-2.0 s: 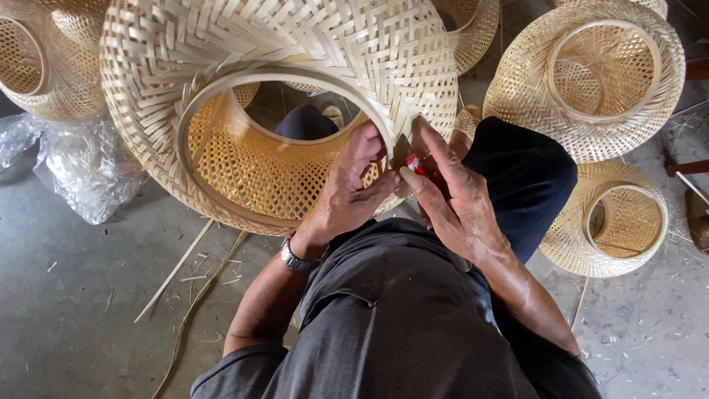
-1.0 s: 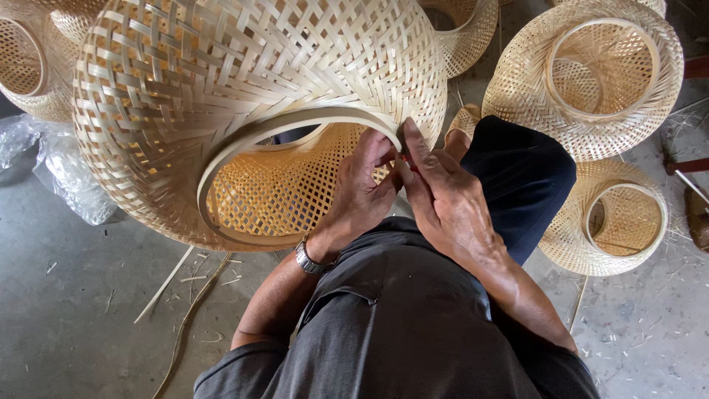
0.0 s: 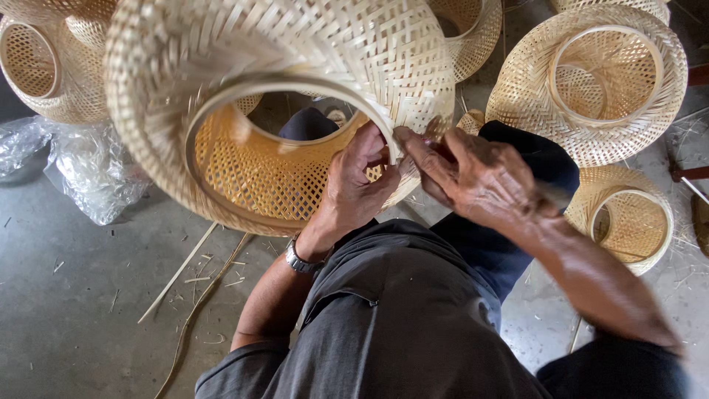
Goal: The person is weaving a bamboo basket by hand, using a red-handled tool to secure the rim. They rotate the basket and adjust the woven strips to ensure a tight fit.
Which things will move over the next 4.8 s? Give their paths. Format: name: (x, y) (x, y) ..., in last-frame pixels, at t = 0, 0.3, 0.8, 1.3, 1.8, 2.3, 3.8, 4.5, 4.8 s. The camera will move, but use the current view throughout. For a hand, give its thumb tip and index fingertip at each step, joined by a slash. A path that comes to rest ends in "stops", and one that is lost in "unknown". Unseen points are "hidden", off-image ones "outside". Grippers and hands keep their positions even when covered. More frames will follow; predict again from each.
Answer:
large woven bamboo basket: (281, 102) (314, 96) (340, 87) (346, 87) (343, 93) (322, 85) (307, 89) (290, 86) (284, 87)
red-handled knife tool: (482, 172) (517, 155) (534, 146) (534, 130) (486, 162) (498, 171) (474, 189) (452, 187) (458, 189)
left hand: (403, 164)/(397, 113) (392, 156)/(401, 111) (396, 141)/(408, 119) (394, 149)/(403, 143) (407, 157)/(396, 158) (394, 146)/(406, 101) (402, 151)/(400, 96) (391, 134)/(380, 77) (383, 127)/(377, 86)
right hand: (426, 162)/(412, 131) (434, 148)/(401, 123) (441, 158)/(406, 122) (508, 82)/(529, 59) (470, 129)/(465, 117) (488, 134)/(483, 105) (441, 168)/(444, 159) (416, 156)/(423, 143) (427, 163)/(434, 144)

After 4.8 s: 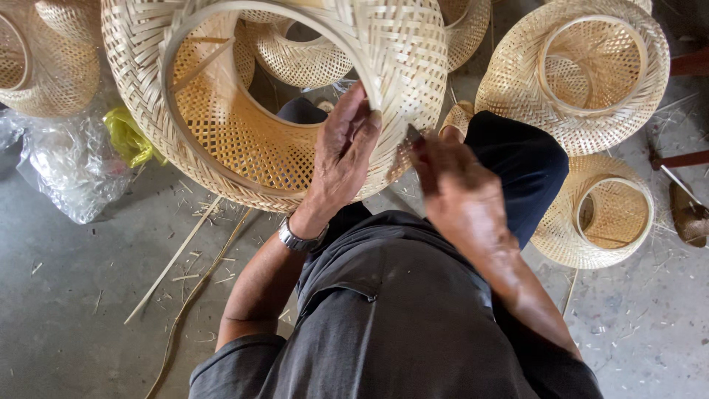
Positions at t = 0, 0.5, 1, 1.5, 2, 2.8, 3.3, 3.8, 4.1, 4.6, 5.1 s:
large woven bamboo basket: (275, 75) (284, 80) (295, 78) (283, 69) (308, 77) (320, 75) (319, 74) (317, 73) (316, 72) (306, 71) (287, 78)
red-handled knife tool: (454, 183) (469, 153) (454, 169) (466, 178) (469, 163) (491, 192) (479, 187) (475, 191) (466, 188) (463, 183) (467, 180)
left hand: (378, 119)/(371, 75) (384, 132)/(379, 100) (359, 114)/(367, 86) (358, 77)/(372, 70) (396, 139)/(386, 84) (407, 139)/(401, 97) (410, 141)/(407, 99) (411, 142)/(410, 96) (410, 144)/(408, 94) (406, 146)/(404, 84) (386, 122)/(391, 86)
right hand: (423, 157)/(430, 137) (436, 125)/(466, 75) (419, 145)/(439, 100) (458, 132)/(460, 112) (428, 139)/(476, 77) (465, 168)/(476, 134) (433, 170)/(446, 139) (429, 174)/(439, 141) (426, 169)/(433, 140) (430, 168)/(430, 140) (428, 162)/(428, 125)

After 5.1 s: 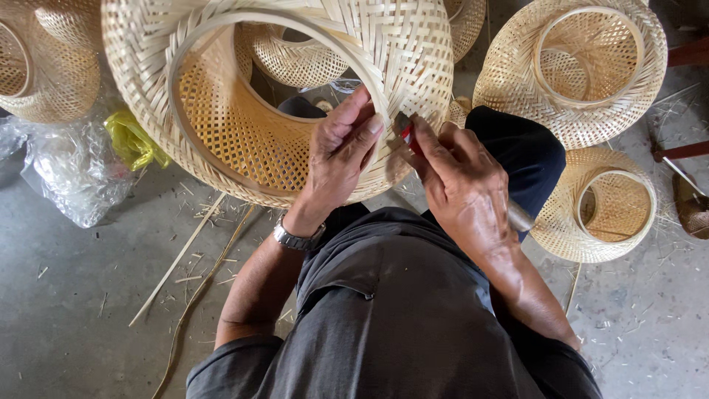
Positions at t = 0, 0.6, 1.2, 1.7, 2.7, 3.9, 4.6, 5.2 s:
large woven bamboo basket: (277, 78) (259, 85) (263, 89) (263, 91) (261, 87) (331, 78) stops
red-handled knife tool: (460, 174) (437, 170) (432, 167) (436, 166) (429, 159) (485, 151) (478, 168) (520, 148)
left hand: (378, 118)/(382, 83) (377, 118)/(373, 76) (373, 117)/(366, 79) (373, 119)/(364, 82) (372, 118)/(354, 74) (409, 136)/(406, 63) (409, 138)/(410, 80) (410, 135)/(415, 80)
right hand: (421, 158)/(419, 121) (411, 153)/(409, 119) (402, 153)/(409, 121) (416, 153)/(414, 122) (405, 147)/(403, 120) (440, 161)/(428, 124) (427, 177)/(426, 146) (447, 167)/(425, 103)

